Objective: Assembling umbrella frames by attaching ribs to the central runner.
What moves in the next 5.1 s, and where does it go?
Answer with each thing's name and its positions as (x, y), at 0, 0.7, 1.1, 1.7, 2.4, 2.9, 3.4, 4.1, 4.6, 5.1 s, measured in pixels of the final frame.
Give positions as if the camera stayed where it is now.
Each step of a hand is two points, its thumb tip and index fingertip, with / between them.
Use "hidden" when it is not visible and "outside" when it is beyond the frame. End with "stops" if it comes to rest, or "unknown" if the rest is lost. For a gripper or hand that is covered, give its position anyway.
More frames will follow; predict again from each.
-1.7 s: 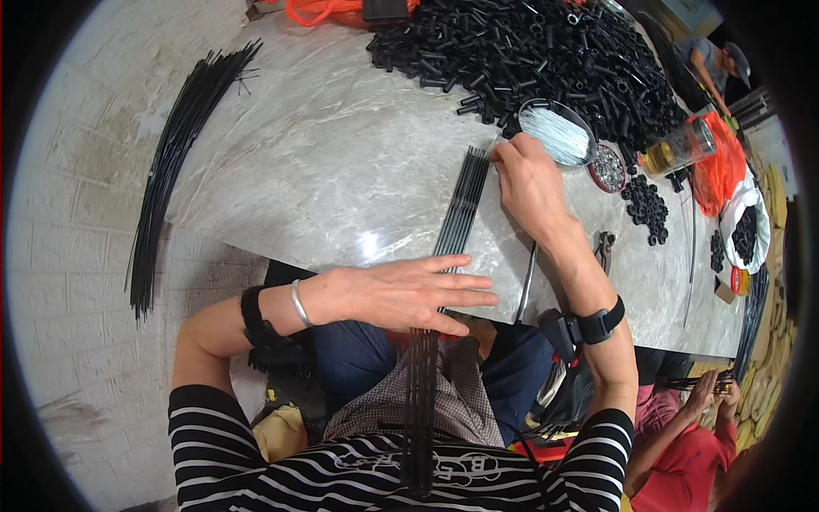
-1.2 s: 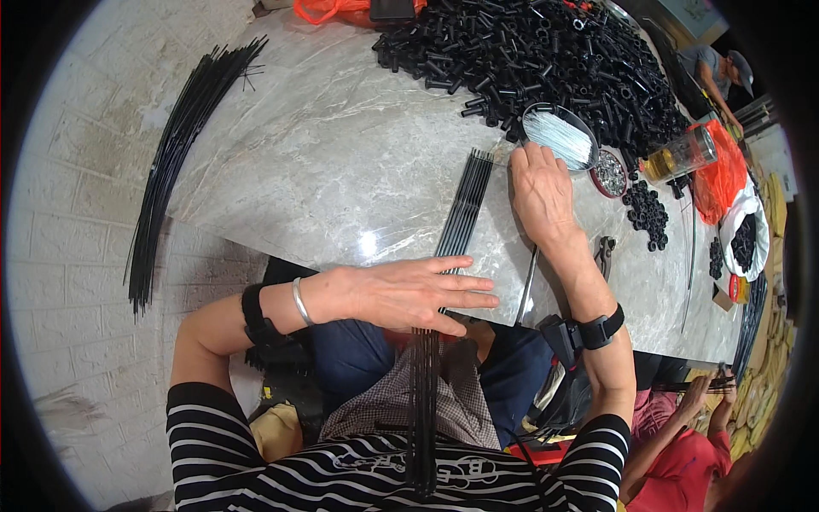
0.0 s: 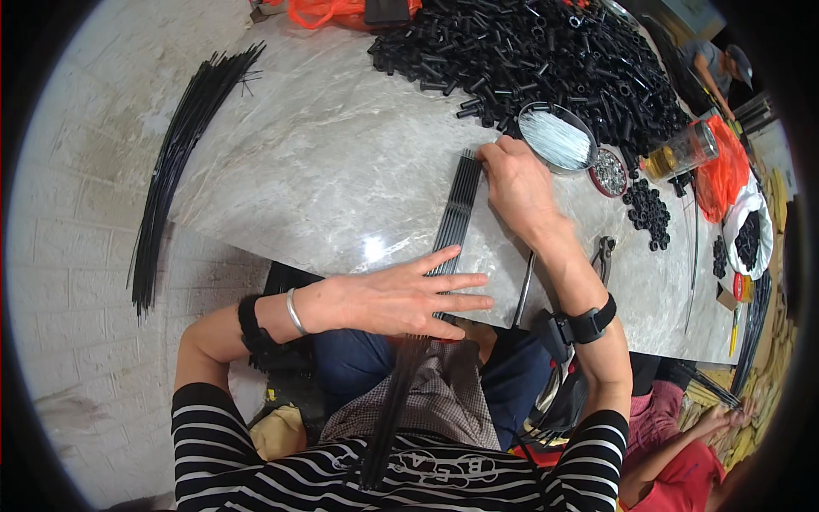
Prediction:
bundle of black umbrella ribs: (426, 305) (424, 290) (424, 288) (428, 298) (426, 300) (427, 299) (428, 299) (430, 299) (437, 292) (447, 289)
thin silver wire: hidden hidden (558, 142) (486, 158) (466, 154) (466, 154) (466, 155) (460, 156) hidden hidden
left hand: (433, 336)/(460, 338) (429, 327)/(454, 329) (428, 324)/(454, 328) (432, 329)/(451, 329) (433, 333)/(452, 332) (431, 331)/(452, 332) (432, 331)/(451, 330) (432, 324)/(469, 331) (430, 309)/(480, 308) (444, 306)/(480, 295)
right hand: (495, 165)/(486, 156) (563, 145)/(561, 137) (567, 143)/(566, 139) (513, 166)/(505, 159) (510, 158)/(503, 153) (499, 156)/(495, 152) (497, 151)/(489, 140) (490, 178)/(477, 153) (445, 378)/(432, 302) (445, 346)/(443, 336)

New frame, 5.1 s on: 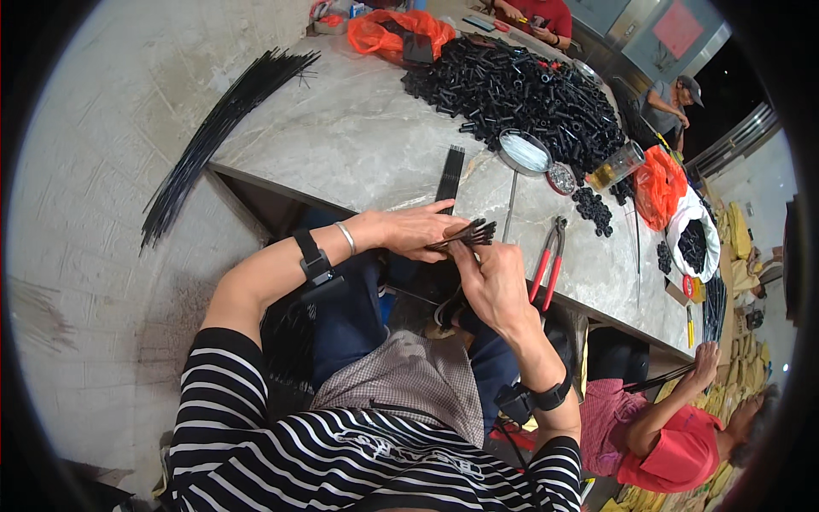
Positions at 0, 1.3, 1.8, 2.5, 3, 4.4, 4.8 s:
bundle of black umbrella ribs: (450, 228) (448, 227) (447, 223) (454, 213) (451, 219) (461, 209) (460, 212)
thin silver wire: hidden hidden hidden hidden (516, 159) (530, 233) (518, 238)
left hand: (439, 260)/(468, 250) (437, 265)/(473, 250) (438, 260)/(468, 246) (465, 260)/(488, 248) (452, 272)/(488, 263) (484, 238)/(497, 238) (483, 243)/(498, 241)
right hand: (458, 245)/(455, 240) (457, 249)/(450, 226) (454, 240)/(447, 226) (473, 253)/(471, 200) (519, 158)/(520, 156) (550, 246)/(550, 234) (540, 255)/(536, 238)

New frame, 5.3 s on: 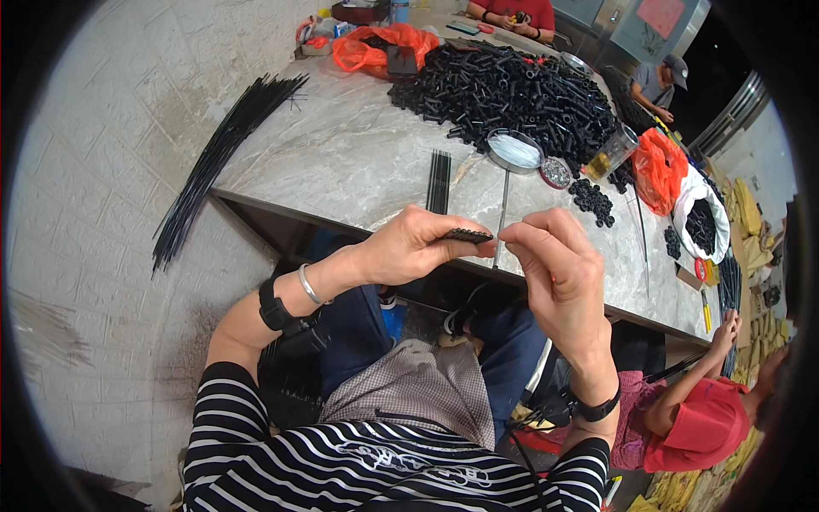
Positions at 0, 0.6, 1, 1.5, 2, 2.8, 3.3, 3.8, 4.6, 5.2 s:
bundle of black umbrella ribs: (443, 221) (443, 223) (439, 225) (438, 223) (438, 243) (439, 253) (436, 257) (435, 256) (455, 297) (457, 296)
thin silver wire: hidden hidden hidden hidden hidden hidden (448, 163) (448, 162) (452, 179) (455, 197)
thin silver wire: (496, 238) (486, 235) (454, 232) (428, 243) (471, 267) (435, 329) (458, 337) (456, 323) (445, 368) (436, 404)
red-handled pliers: (540, 234) (540, 234) (540, 234) (540, 234) (550, 251) (567, 239) stops
left hand: (470, 250)/(492, 242) (468, 256)/(495, 235) (465, 258)/(484, 240) (441, 279)/(467, 238) (439, 273)/(448, 269) (440, 276)/(446, 270) (430, 277)/(446, 272) (439, 279)/(443, 272) (461, 299)/(477, 290) (451, 304)/(445, 265)
right hand: (518, 248)/(511, 234) (510, 241)/(501, 226) (473, 249)/(459, 220) (441, 252)/(430, 235) (540, 256)/(561, 230) (486, 181)/(490, 171) (469, 167)/(470, 166) (464, 167)/(463, 165) (457, 289)/(462, 226) (442, 286)/(445, 239)

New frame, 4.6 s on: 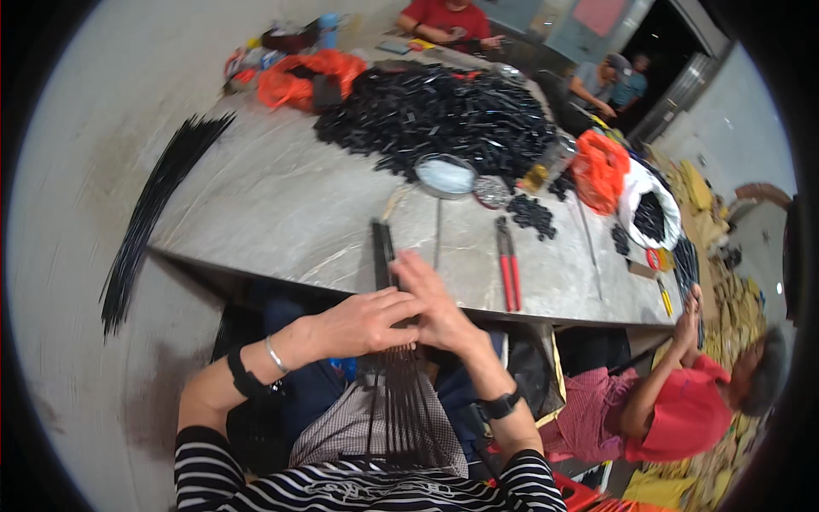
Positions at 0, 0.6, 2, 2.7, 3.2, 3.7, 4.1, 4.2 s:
bundle of black umbrella ribs: (398, 339) (400, 340) (361, 363) (495, 323) (492, 334) (471, 336) stops
thin silver wire: (382, 216) (385, 240) hidden hidden hidden hidden hidden hidden
thin silver wire: (400, 410) (397, 447) (416, 401) hidden hidden hidden hidden hidden
left hand: (403, 341)/(419, 331) (393, 350)/(382, 312) (370, 340)/(409, 285) (558, 321)/(527, 234) (405, 365)/(415, 345) (376, 394)/(385, 386) (376, 400)/(383, 395) (373, 403)/(381, 398)
right hand: (399, 328)/(396, 266) (383, 330)/(379, 283) (421, 405)/(429, 382) (449, 340)/(450, 336) (486, 324)/(479, 317) (474, 320)/(466, 312) (468, 322)/(461, 315) (462, 325)/(455, 319)

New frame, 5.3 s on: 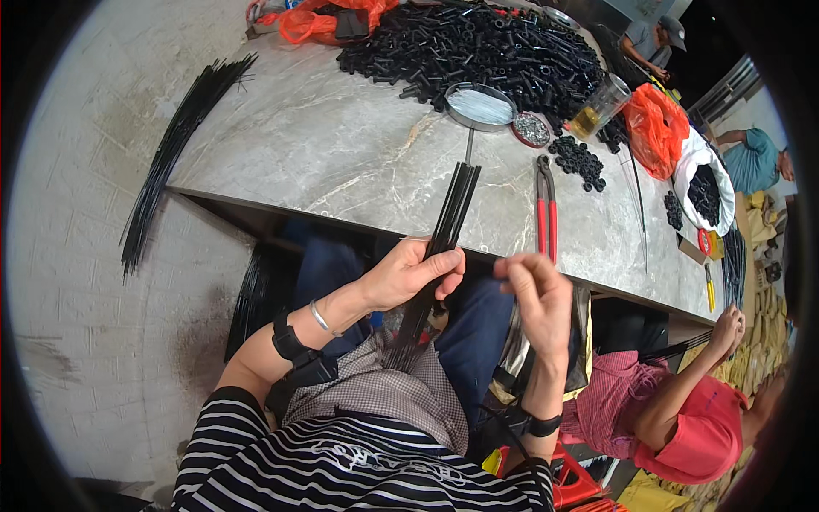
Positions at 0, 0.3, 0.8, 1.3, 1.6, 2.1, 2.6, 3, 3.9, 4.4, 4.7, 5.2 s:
bundle of black umbrella ribs: (435, 262) (449, 267) (442, 264) (447, 269) (454, 275) (418, 325) (409, 350) (413, 350) (409, 353) (411, 349) (409, 348) (414, 340)
left hand: (459, 256)/(462, 275) (470, 263)/(472, 282) (463, 261)/(467, 281) (468, 266)/(473, 284) (482, 276)/(477, 295) (456, 270)/(456, 294) (449, 274)/(450, 294) (422, 287)/(419, 277) (419, 285)/(422, 277) (401, 248)/(405, 247) (393, 237)/(398, 236) (415, 102)/(405, 95)
right hand: (500, 274)/(499, 258) (480, 250)/(479, 246) (491, 243)/(480, 242) (485, 256)/(475, 256) (489, 210)/(491, 171) (529, 392)/(486, 339) (415, 317)/(420, 326) (420, 314)/(431, 330) (418, 316)/(415, 314) (416, 307)/(437, 327) stops

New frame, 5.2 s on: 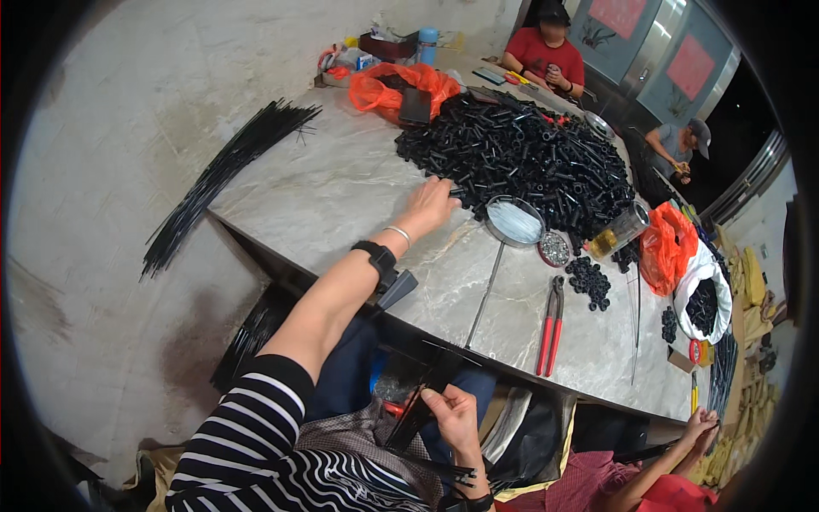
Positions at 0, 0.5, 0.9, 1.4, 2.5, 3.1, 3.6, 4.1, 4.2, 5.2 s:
bundle of black umbrella ribs: (412, 420) (411, 430) (404, 435) (404, 436) (406, 435) (406, 435) (407, 436) (403, 439) (403, 440) (398, 443)
black plastic runner: (456, 193) (437, 236) (420, 339) (422, 332) (434, 339) (436, 340) (436, 344) stops
left hand: (457, 202)/(449, 193) (436, 244)/(435, 237) (415, 338)/(422, 332) (422, 334)/(431, 336) (431, 340)/(440, 345) (434, 344)/(442, 348) (436, 349)/(443, 352) (435, 351)/(443, 354) (434, 351)/(443, 354) (427, 370)/(440, 352)
right hand: (425, 390)/(437, 409) (426, 397)/(435, 414) (426, 402)/(418, 397) (420, 402)/(415, 400) (419, 400)/(412, 399) (423, 397)/(417, 398) (412, 402)/(411, 400) (408, 402)/(407, 403) (408, 402)/(407, 403) (403, 410)/(402, 411)

